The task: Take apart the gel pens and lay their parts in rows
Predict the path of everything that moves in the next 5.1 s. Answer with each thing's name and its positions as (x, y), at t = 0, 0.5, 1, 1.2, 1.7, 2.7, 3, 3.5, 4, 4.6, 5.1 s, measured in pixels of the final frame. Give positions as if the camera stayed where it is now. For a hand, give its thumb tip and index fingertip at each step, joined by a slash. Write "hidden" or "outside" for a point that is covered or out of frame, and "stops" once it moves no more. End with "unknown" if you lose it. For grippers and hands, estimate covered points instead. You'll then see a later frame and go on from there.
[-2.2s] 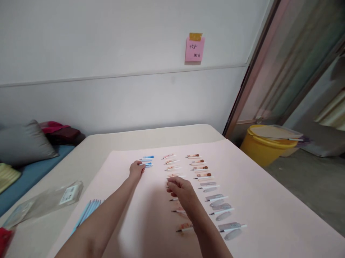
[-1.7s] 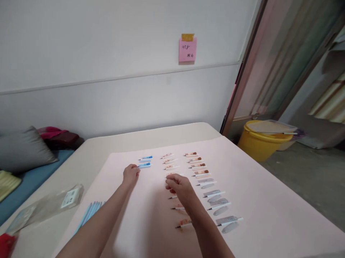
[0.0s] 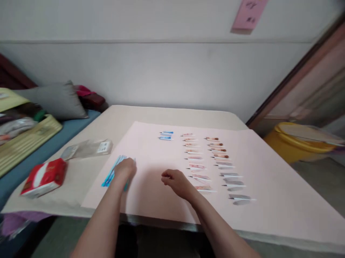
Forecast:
light blue and teal gel pen: (128, 179) (165, 168) (158, 167) (161, 162) (160, 163) (148, 158) (148, 157) (149, 158) (160, 163) (162, 165) (162, 167)
teal pen barrel: hidden hidden hidden hidden hidden (167, 170) (171, 167) (187, 159) (182, 162) (177, 165) (177, 161)
white pen refill: hidden hidden hidden hidden hidden (158, 165) (159, 165) (170, 161) (164, 161) (159, 160) (158, 163)
left hand: (136, 168)/(134, 167) (161, 159)/(161, 156) (154, 155)/(154, 157) (157, 158)/(158, 153) (158, 159)/(158, 153) (147, 154)/(145, 155) (149, 155)/(148, 156) (147, 156)/(146, 156) (158, 159)/(157, 159) (161, 162)/(161, 160) (161, 163)/(159, 162)
right hand: (163, 179)/(161, 179) (168, 170)/(164, 176) (162, 172)/(162, 178) (165, 170)/(164, 176) (164, 172)/(164, 178) (165, 171)/(165, 177) (167, 168)/(166, 172) (182, 165)/(182, 164) unknown

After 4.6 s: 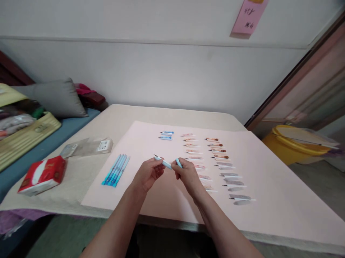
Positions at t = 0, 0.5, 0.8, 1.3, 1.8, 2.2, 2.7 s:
light blue and teal gel pen: (164, 163) (164, 165) (173, 174) (167, 167) (167, 169) (165, 163) (168, 143)
teal pen barrel: (179, 163) (179, 159) (174, 161) (167, 163) (169, 166) (167, 160) (170, 141)
white pen refill: (161, 158) (160, 161) (167, 166) (164, 163) (165, 162) (165, 162) hidden
left hand: (163, 160)/(163, 159) (163, 161)/(161, 161) (172, 167)/(170, 167) (171, 167)/(171, 166) (166, 162)/(165, 163) (160, 156)/(158, 157) (166, 138)/(163, 139)
right hand: (174, 165)/(174, 170) (177, 162)/(176, 165) (175, 163)/(173, 164) (171, 166)/(167, 164) (170, 167)/(165, 164) (184, 155)/(182, 153) (191, 152)/(187, 152)

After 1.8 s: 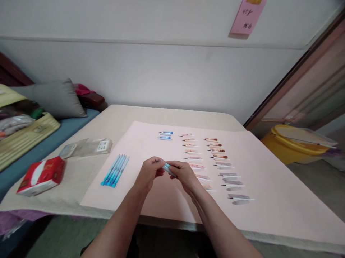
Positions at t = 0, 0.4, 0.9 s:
light blue and teal gel pen: (166, 169) (164, 163) (167, 144)
teal pen barrel: (168, 166) (166, 160) (169, 141)
left hand: (165, 162)/(164, 163) (159, 156)/(157, 157) (165, 138)/(162, 140)
right hand: (168, 167)/(164, 164) (183, 155)/(181, 153) (189, 152)/(185, 152)

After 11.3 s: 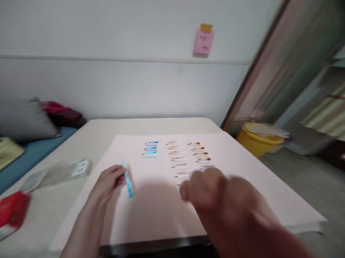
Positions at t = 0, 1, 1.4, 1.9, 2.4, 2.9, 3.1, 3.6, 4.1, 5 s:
light blue and teal gel pen: (127, 179) (137, 176) (140, 178) (139, 175) (139, 176) (119, 165) (109, 165) (128, 166) (124, 168) (145, 176)
teal pen barrel: hidden hidden hidden hidden hidden (149, 183) (145, 182) (155, 176) (161, 171) (159, 174)
white pen refill: hidden hidden hidden hidden hidden (136, 176) (127, 171) (142, 174) (146, 169) (143, 171)
left hand: (126, 171)/(123, 171) (132, 166)/(134, 166) (135, 167)/(136, 167) (136, 169)/(138, 165) (138, 169)/(138, 169) (129, 167)/(127, 165) (121, 165)/(118, 164) (133, 166)/(134, 164) (126, 167)/(125, 167) (148, 175)/(148, 173)
right hand: (204, 179)/(183, 184) (140, 183)/(142, 191) (143, 181)/(141, 191) (143, 182)/(146, 191) (144, 181)/(150, 190) (144, 182)/(150, 191) (144, 183)/(149, 190) (149, 180)/(149, 183) (156, 174)/(156, 178) (153, 175)/(153, 180)

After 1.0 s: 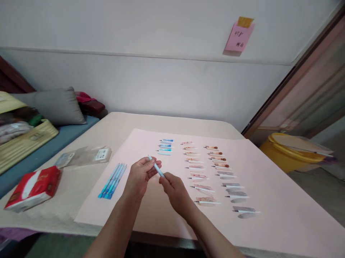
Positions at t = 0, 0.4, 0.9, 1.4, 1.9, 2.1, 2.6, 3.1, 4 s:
light blue and teal gel pen: (158, 170) (161, 172) (161, 169) (161, 170) (141, 156) (133, 154) (150, 158) (145, 160) (166, 171)
teal pen barrel: hidden hidden hidden hidden (170, 179) (166, 177) (176, 173) (182, 169) (179, 171)
white pen refill: hidden hidden hidden hidden (157, 169) (148, 164) (162, 169) (167, 165) (164, 166)
left hand: (155, 159)/(155, 160) (157, 161)/(158, 161) (159, 163)/(160, 159) (160, 163)/(159, 163) (151, 159)/(149, 157) (143, 157)/(141, 155) (155, 159)/(155, 158) (147, 159)/(146, 159) (169, 171)/(168, 169)
right hand: (161, 177)/(162, 185) (165, 176)/(161, 185) (164, 176)/(166, 186) (165, 176)/(170, 186) (165, 177)/(170, 187) (165, 178)/(169, 186) (169, 176)/(169, 179) (176, 172)/(177, 176) (174, 172)/(173, 177)

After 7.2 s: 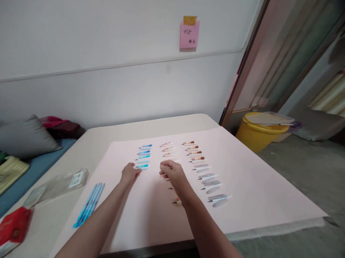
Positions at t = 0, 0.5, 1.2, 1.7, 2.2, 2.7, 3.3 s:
light and dark blue gel pen: (94, 204) (94, 204) (105, 205) (113, 205) (133, 201) (123, 193) (125, 191)
left hand: (140, 170)/(136, 166) (137, 171)/(140, 170) (105, 193)/(104, 195) (119, 195)/(115, 198) (127, 186)/(130, 183) (121, 182)/(124, 177) (123, 183)/(124, 177)
right hand: (162, 165)/(160, 165) (159, 167)/(158, 167) (150, 175)/(149, 175) (147, 179)/(145, 180) (133, 191)/(128, 200) (129, 196)/(133, 205) (133, 194)/(138, 203)

